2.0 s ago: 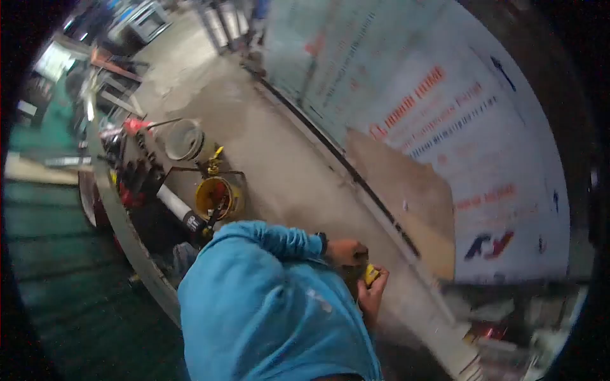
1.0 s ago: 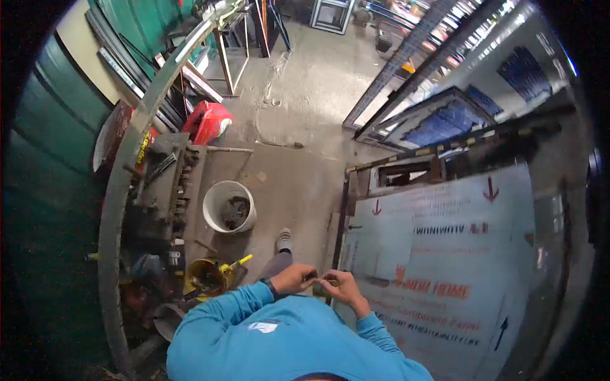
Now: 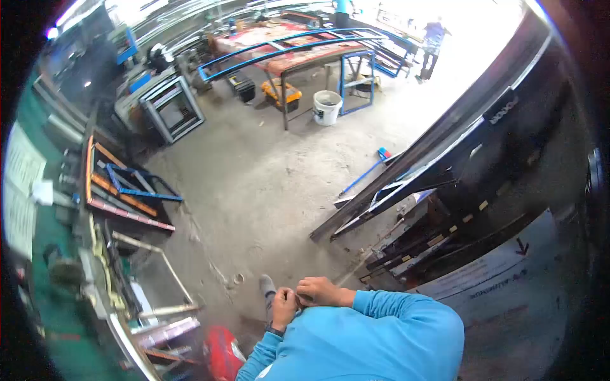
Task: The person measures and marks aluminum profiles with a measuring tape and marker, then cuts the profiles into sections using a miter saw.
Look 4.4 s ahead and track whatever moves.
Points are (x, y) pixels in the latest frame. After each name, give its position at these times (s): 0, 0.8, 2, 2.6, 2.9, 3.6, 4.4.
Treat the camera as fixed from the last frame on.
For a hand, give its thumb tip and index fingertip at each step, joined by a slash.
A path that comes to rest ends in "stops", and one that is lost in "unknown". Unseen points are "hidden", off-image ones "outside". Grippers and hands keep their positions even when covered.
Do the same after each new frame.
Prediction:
small yellow box: hidden (296, 133) (418, 77) hidden hidden hidden hidden
left hand: (291, 292)/(293, 295) (295, 135)/(295, 139) (397, 72)/(394, 74) (405, 73)/(402, 75) (420, 70)/(417, 72) (434, 68)/(432, 68) (447, 61)/(445, 62)
right hand: (299, 298)/(302, 294) (299, 128)/(302, 128) (418, 78)/(419, 78) (440, 90)/(441, 91) (450, 87)/(450, 88) (463, 78)/(463, 79) (471, 76)/(471, 77)

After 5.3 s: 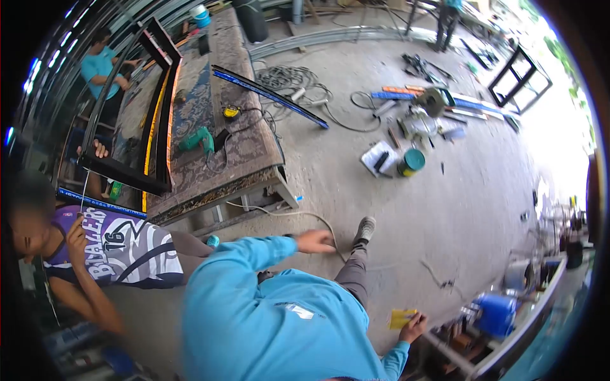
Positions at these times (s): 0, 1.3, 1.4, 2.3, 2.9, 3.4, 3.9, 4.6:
small yellow box: (403, 318) (358, 23) (351, 16) outside outside (208, 11) stops
left hand: (329, 252)/(330, 241) (352, 16)/(353, 17) (344, 10)/(345, 10) outside outside (210, 14)/(207, 15) (207, 14)/(204, 16) outside
right hand: (418, 314)/(415, 317) (359, 21)/(358, 21) (352, 15)/(351, 15) outside outside (205, 6)/(204, 7) (203, 8)/(202, 9) (236, 2)/(235, 4)

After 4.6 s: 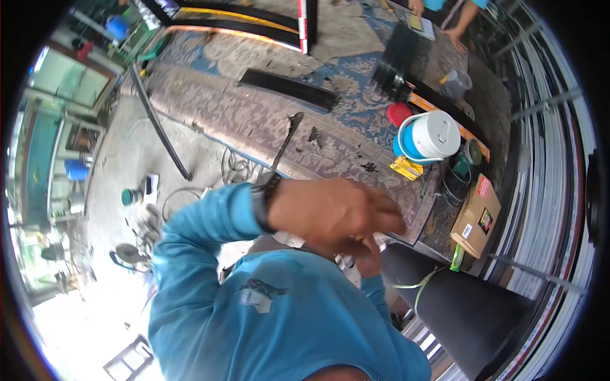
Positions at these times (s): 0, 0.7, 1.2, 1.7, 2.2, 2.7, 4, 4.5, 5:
left hand: (368, 253)/(397, 231) (87, 348)/(78, 346) (69, 314)/(62, 307) (70, 245)/(69, 238) (41, 218)/(40, 210) (61, 175)/(61, 168) unknown
right hand: (364, 239)/(365, 236) (238, 263)/(240, 260) (155, 263)/(158, 262) (101, 245)/(104, 245) (88, 218)/(91, 218) (116, 172)/(119, 170) unknown

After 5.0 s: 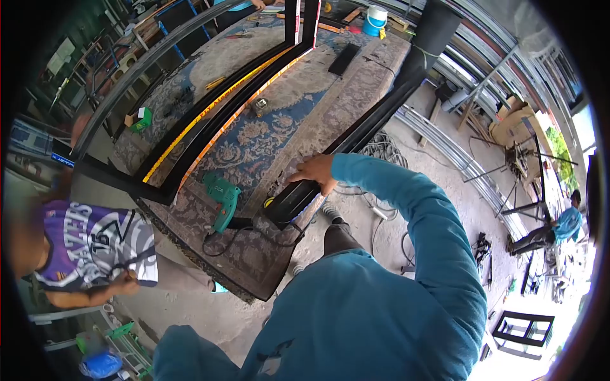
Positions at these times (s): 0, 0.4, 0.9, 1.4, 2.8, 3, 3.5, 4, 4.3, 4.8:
long black aluminum profile with blue film: hidden (345, 122) (345, 128) (345, 128) (337, 148) (338, 158) (323, 153) (346, 140) (362, 122) (374, 140)
short black aluminum profile: (344, 59) (344, 59) (344, 58) (356, 47) (385, 88) (379, 82) (371, 75) (355, 89) (329, 100) (327, 121)

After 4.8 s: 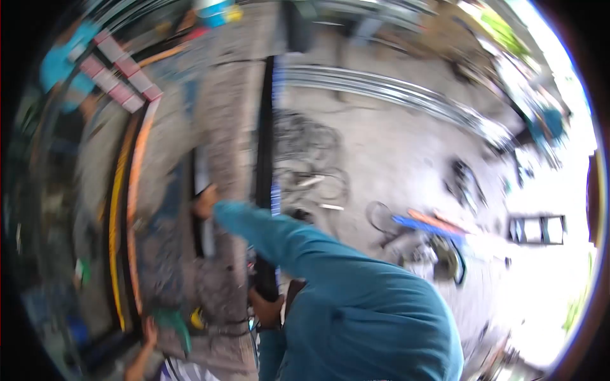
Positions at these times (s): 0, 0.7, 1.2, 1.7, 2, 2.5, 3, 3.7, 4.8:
long black aluminum profile with blue film: (266, 181) (366, 166) (437, 203) (428, 275) (445, 277) (450, 323) (441, 342) (444, 333) (409, 306)
left hand: (282, 297)/(257, 286) (320, 308)/(300, 287) (369, 325)/(366, 306) (428, 368)/(436, 351) (441, 355)/(443, 344) (449, 360)/(450, 354) (451, 372)/(450, 365) (452, 345)/(445, 346) (419, 316)/(413, 316)
right hand: (192, 202)/(206, 189) (394, 254)/(396, 235) (445, 330)/(446, 318) (417, 361)/(416, 350) (419, 364)/(423, 352) (427, 366)/(422, 366) (437, 364)/(436, 363) (472, 290)/(476, 283) (445, 295)/(459, 288)

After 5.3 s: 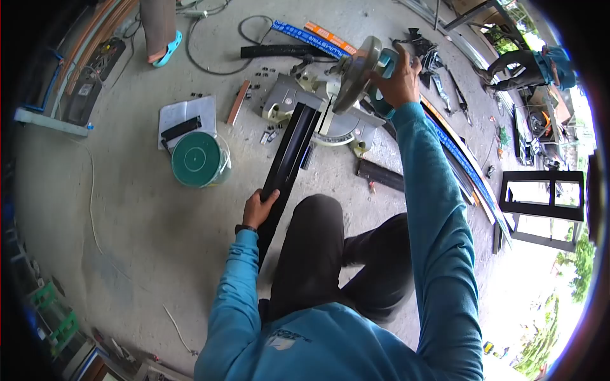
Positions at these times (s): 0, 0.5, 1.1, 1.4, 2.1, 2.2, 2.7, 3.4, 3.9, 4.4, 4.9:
long black aluminum profile with blue film: (280, 181) (293, 185) (307, 189) (310, 183) (311, 182) (311, 183) (311, 186) (311, 184) (312, 182) stops
left hand: (277, 191)/(267, 194) (291, 196)/(281, 201) (316, 179)/(305, 176) (319, 172)/(309, 171) stops
right hand: (368, 75)/(396, 48) (368, 70)/(409, 44) (374, 59)/(415, 42) (375, 58)/(414, 41) (375, 59)/(412, 43) (375, 60)/(411, 44) (375, 62)/(410, 50) (373, 66)/(409, 52) stops

